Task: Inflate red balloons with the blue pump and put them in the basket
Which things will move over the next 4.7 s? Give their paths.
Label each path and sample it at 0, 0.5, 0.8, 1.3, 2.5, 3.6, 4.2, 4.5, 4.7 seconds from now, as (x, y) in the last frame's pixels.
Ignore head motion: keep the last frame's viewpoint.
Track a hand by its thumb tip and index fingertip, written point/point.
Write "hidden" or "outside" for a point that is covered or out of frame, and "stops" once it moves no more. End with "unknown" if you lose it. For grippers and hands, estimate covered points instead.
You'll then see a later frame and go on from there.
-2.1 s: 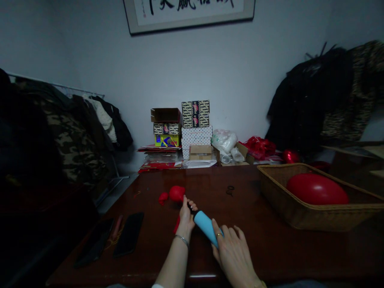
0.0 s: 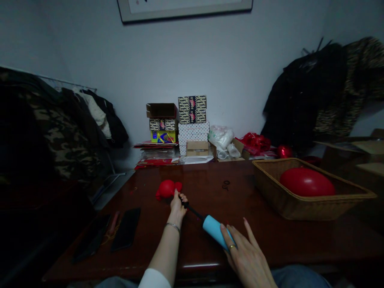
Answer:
blue hand pump: (211, 226) (204, 217) (202, 219) (205, 220) (210, 224) (210, 226) (204, 216) (203, 217) (207, 222)
small red balloon: (167, 189) (177, 190) (173, 192) (168, 190) (166, 187) (163, 187) (176, 188) (172, 188) (166, 186)
left hand: (175, 188)/(178, 195) (186, 193)/(188, 199) (184, 194)/(186, 200) (179, 191)/(182, 197) (174, 185)/(178, 190) (175, 187)/(177, 192) (188, 190)/(190, 197) (184, 189)/(185, 196) (178, 186)/(180, 193)
right hand: (229, 244)/(220, 226) (217, 231)/(212, 216) (214, 232)/(210, 216) (217, 237)/(217, 217) (221, 242)/(222, 224) (222, 243)/(222, 225) (214, 230)/(216, 216) (213, 233)/(215, 216) (220, 239)/(220, 221)

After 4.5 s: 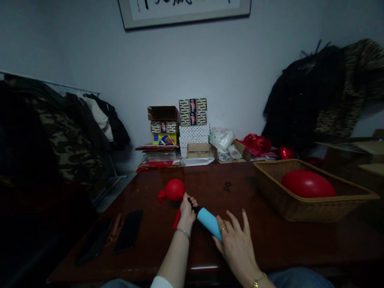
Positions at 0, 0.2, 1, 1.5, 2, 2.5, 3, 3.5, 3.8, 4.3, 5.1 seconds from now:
blue hand pump: (206, 218) (210, 223) (207, 217) (213, 229) (213, 225) (208, 223) (206, 223) (216, 230) (210, 220) (207, 223) (209, 224)
left hand: (186, 191)/(188, 197) (181, 188)/(183, 194) (191, 192)/(193, 200) (181, 190)/(183, 196) (183, 191)/(185, 196) (182, 193)/(185, 198) (180, 193)/(183, 197) (178, 188)/(182, 194) (185, 190)/(188, 195) (180, 191)/(184, 197) (186, 194)/(189, 200)
right hand: (215, 234)/(217, 217) (223, 239)/(223, 222) (217, 233)/(219, 217) (224, 249)/(225, 229) (225, 245)/(225, 227) (219, 239)/(220, 223) (217, 240)/(218, 223) (229, 252)/(230, 231) (221, 237)/(223, 221) (218, 240)/(218, 223) (220, 239)/(220, 223)

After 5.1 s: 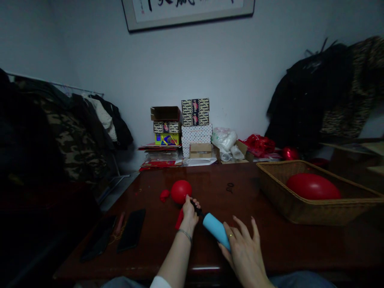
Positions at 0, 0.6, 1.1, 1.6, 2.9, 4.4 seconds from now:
right hand: (223, 240)/(223, 224) (225, 248)/(225, 230) (226, 248)/(227, 231) (216, 235)/(217, 220) (217, 236)/(218, 221) (221, 242)/(223, 225)

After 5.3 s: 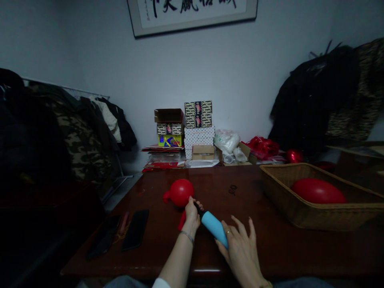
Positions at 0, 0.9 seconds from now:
blue hand pump: (210, 222) (219, 233)
small red balloon: (181, 193) (171, 189)
left hand: (191, 195)/(194, 201) (179, 190)/(182, 195)
right hand: (220, 238)/(221, 223) (231, 257)/(232, 235)

